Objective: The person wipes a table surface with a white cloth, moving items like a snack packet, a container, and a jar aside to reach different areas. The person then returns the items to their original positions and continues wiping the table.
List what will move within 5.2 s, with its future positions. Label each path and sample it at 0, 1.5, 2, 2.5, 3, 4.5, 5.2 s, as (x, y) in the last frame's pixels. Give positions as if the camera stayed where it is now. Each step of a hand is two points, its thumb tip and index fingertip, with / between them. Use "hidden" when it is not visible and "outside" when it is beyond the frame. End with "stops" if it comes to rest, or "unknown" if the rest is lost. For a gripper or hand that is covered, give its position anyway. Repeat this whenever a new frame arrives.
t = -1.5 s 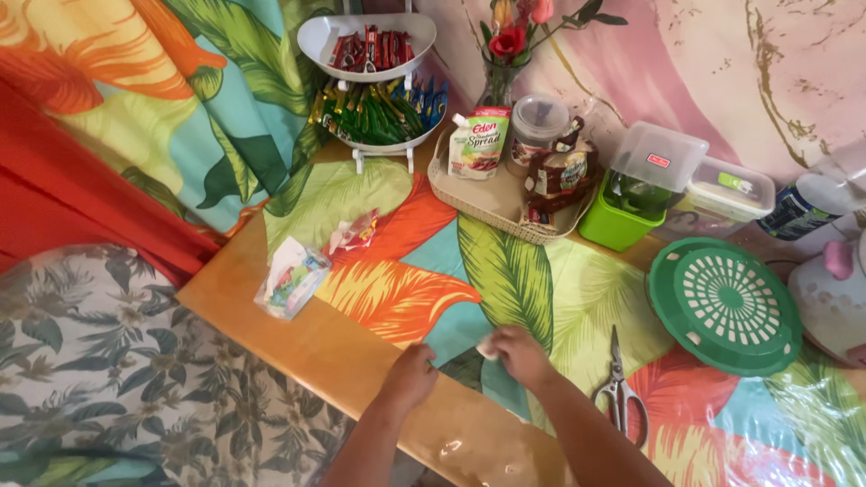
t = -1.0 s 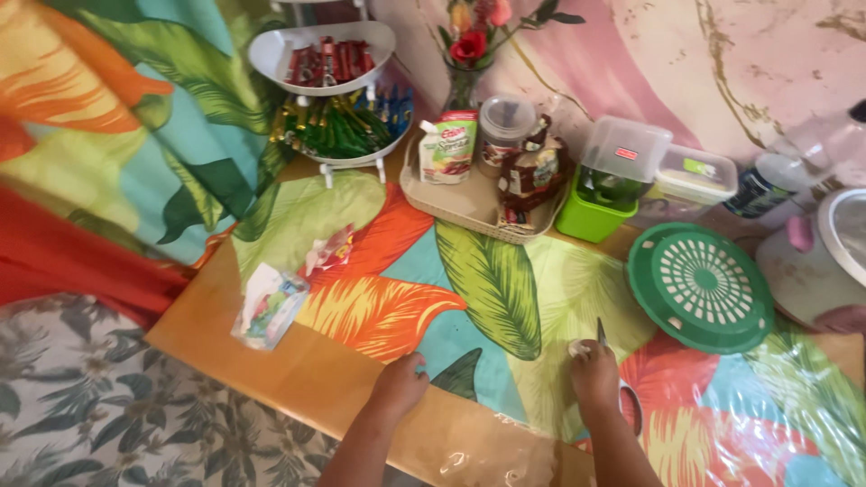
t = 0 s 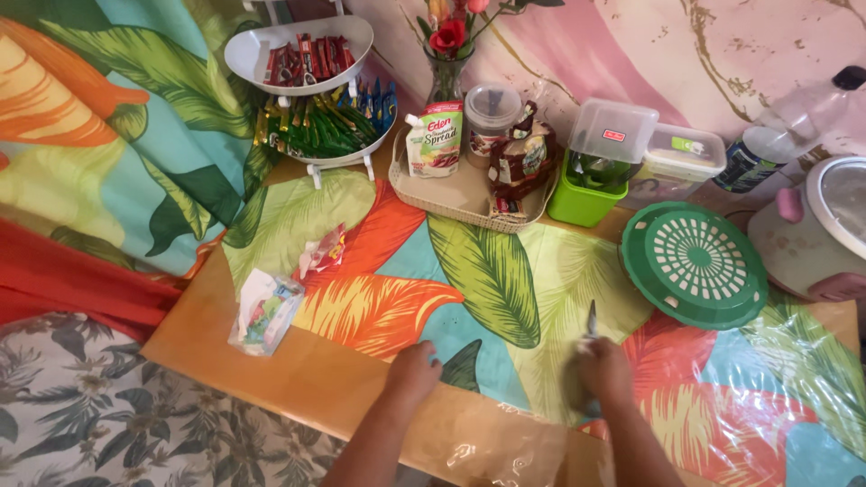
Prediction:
small white wiping cloth: (583, 348) (496, 313) (556, 301) (469, 306) (603, 293) (450, 277) (547, 337)
gray-handled metal scissors: (590, 363) (348, 326) (344, 321) (359, 299) stops
left hand: (437, 362)/(431, 352) (347, 349)/(339, 343) (340, 330)/(322, 319) (416, 314)/(411, 299) (414, 306)/(409, 295) (421, 300)/(415, 286) (461, 315)/(461, 304)
right hand: (584, 351)/(589, 345) (496, 320)/(495, 317) (553, 302)/(555, 301) (477, 318)/(472, 311) (599, 301)/(600, 294) (453, 300)/(448, 276) (548, 347)/(540, 344)

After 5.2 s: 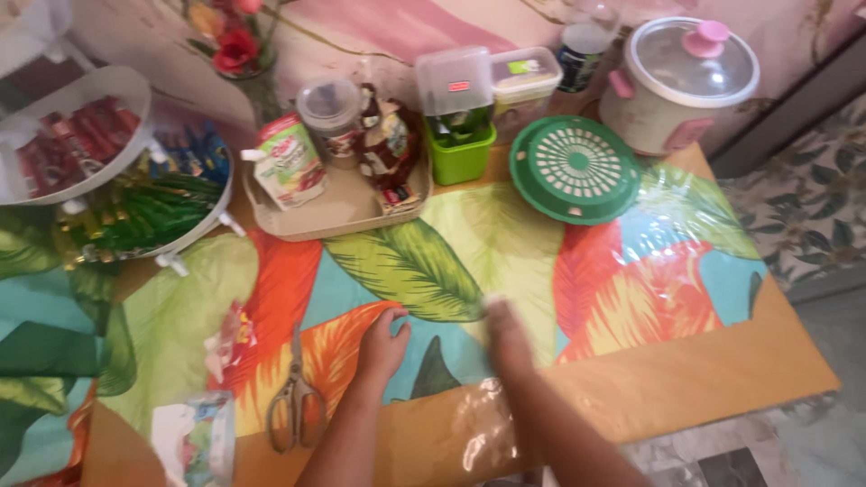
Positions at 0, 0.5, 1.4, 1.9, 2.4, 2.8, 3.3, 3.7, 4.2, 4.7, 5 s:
small white wiping cloth: (492, 302) (643, 310) (609, 338) (605, 361) (771, 358) (670, 348) (650, 330) (758, 303) (675, 307) (646, 297) (686, 283)
left hand: (408, 326)/(403, 314) (479, 331)/(473, 318) (549, 327)/(540, 316) (585, 325)/(575, 313) (594, 326)/(585, 314) (606, 324)/(598, 314) (610, 318)/(602, 308) (616, 318)/(606, 308) (612, 311)/(604, 300) (601, 309)/(591, 300) (586, 306)/(577, 296)
right hand: (498, 311)/(489, 310) (641, 321)/(641, 313) (617, 351)/(612, 342) (611, 378)/(608, 375) (756, 367)/(759, 363) (689, 357)/(684, 363) (657, 341)/(649, 338) (754, 307)/(753, 304) (677, 311)/(679, 320) (652, 302)/(644, 308) (689, 287)/(691, 293)

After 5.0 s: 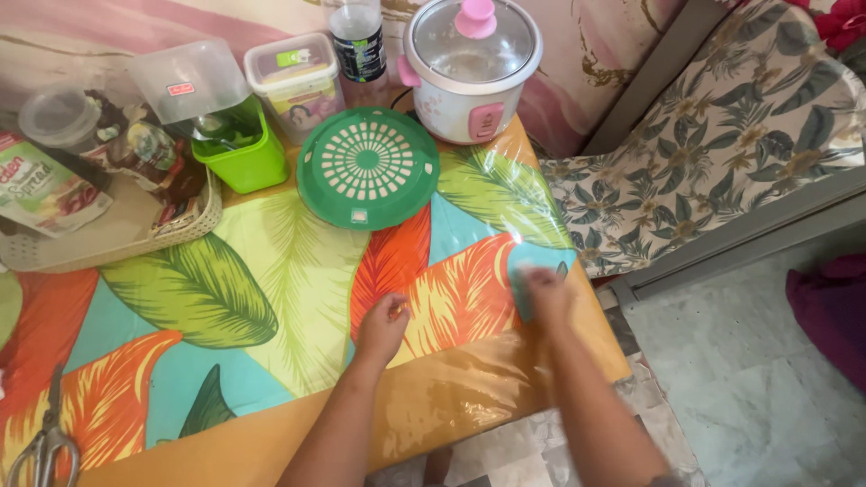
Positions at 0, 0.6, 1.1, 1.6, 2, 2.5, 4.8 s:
small white wiping cloth: (525, 269) (435, 294) (506, 237) (525, 222) (448, 259) (521, 199) (449, 306)
left hand: (409, 310)/(405, 298) (418, 295)/(413, 284) (424, 295)/(417, 282) (421, 299)/(413, 286) (424, 298)/(413, 283) (425, 300)/(412, 282) (275, 376)/(271, 363)
right hand: (527, 274)/(531, 279) (444, 298)/(446, 300) (509, 244)/(504, 242) (528, 230)/(524, 225) (473, 260)/(469, 253) (523, 209)/(517, 206) (446, 313)/(446, 306)

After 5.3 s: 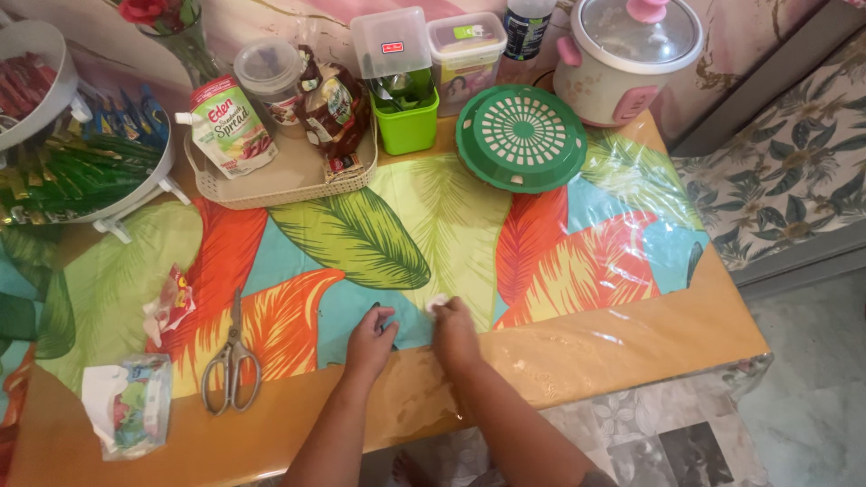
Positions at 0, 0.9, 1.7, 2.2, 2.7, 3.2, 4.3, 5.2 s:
small white wiping cloth: (437, 304) (434, 325) (422, 346) (494, 297) (397, 296) (383, 286) (307, 287) (279, 282)
gray-handled metal scissors: (233, 352) (233, 352) (233, 352) (233, 352) (233, 352) (240, 358) (207, 352) (198, 348)
left hand: (396, 324)/(392, 313) (376, 326)/(374, 317) (360, 326)/(359, 318) (326, 336)/(327, 331) (302, 348)/(299, 340) (284, 381)/(242, 352) (251, 369)/(203, 352) (243, 364)/(192, 351)
right hand: (444, 316)/(437, 308) (441, 336)/(437, 328) (426, 354)/(429, 346) (494, 302)/(493, 295) (399, 298)/(403, 298) (387, 296)/(385, 291) (318, 284)/(319, 282) (286, 277)/(284, 276)

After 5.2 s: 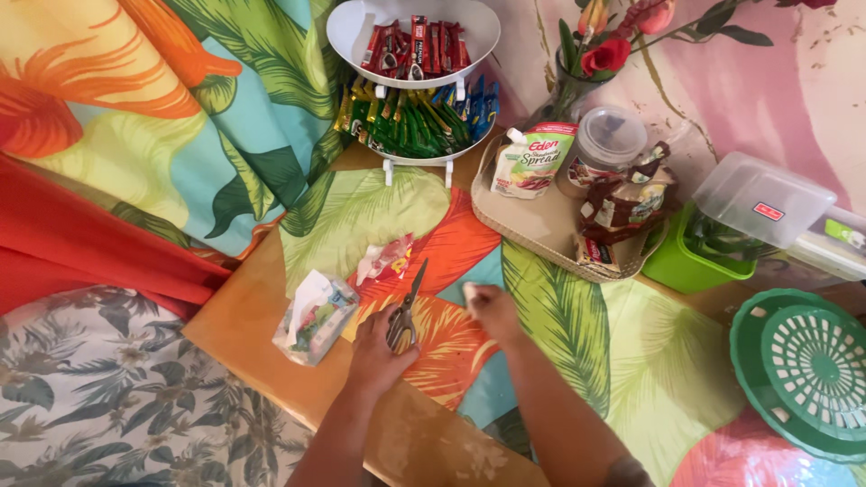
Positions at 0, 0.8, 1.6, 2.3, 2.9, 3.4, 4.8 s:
small white wiping cloth: (471, 294) (445, 283) (443, 340) (443, 356) (417, 326) (518, 327) (446, 337)
gray-handled metal scissors: (405, 314) (385, 289) (400, 304) (398, 310) (388, 310) (473, 370) (501, 403)
left hand: (416, 348)/(392, 305) (392, 323)/(376, 281) (403, 338)/(390, 292) (400, 343)/(391, 296) (391, 342)/(378, 295) (479, 408)/(471, 372) (447, 351)/(443, 343)
right hand: (479, 295)/(477, 292) (446, 293)/(442, 293) (450, 353)/(449, 344) (441, 368)/(440, 354) (422, 333)/(423, 322) (525, 331)/(521, 321) (458, 348)/(462, 341)

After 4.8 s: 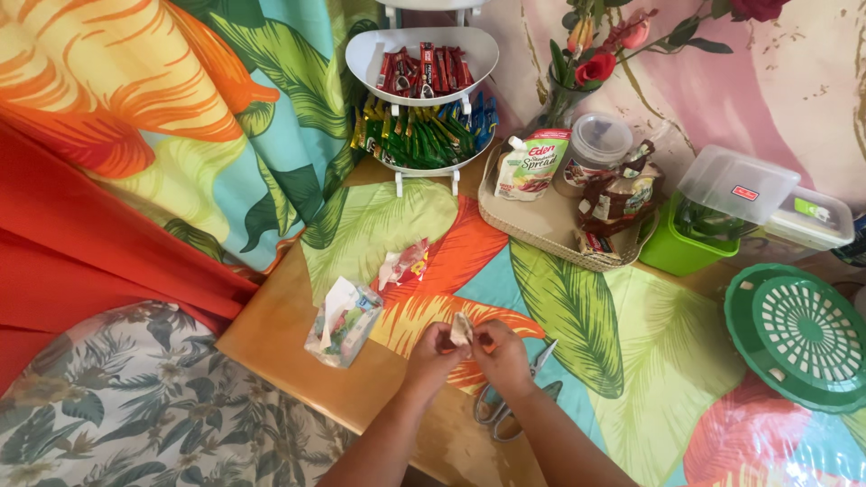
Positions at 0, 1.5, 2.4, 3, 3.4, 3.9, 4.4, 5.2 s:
small white wiping cloth: (461, 331) (467, 327) (472, 355) (471, 343) (481, 356) (457, 346) (430, 315) (371, 262)
gray-handled metal scissors: (518, 387) (518, 387) (518, 387) (518, 387) (518, 387) (518, 391) (504, 347) (412, 69)
left hand: (463, 345)/(458, 338) (445, 340)/(461, 332) (460, 348)/(458, 341) (459, 334)/(461, 335) (456, 337)/(462, 334) (452, 339)/(458, 331) (424, 305)/(428, 296) (357, 257)/(362, 246)
right hand: (473, 341)/(476, 334) (474, 346)/(479, 328) (495, 325)/(488, 323) (476, 342)/(471, 325) (486, 348)/(478, 337) (550, 377)/(524, 358) (541, 355)/(543, 347) (458, 86)/(455, 74)

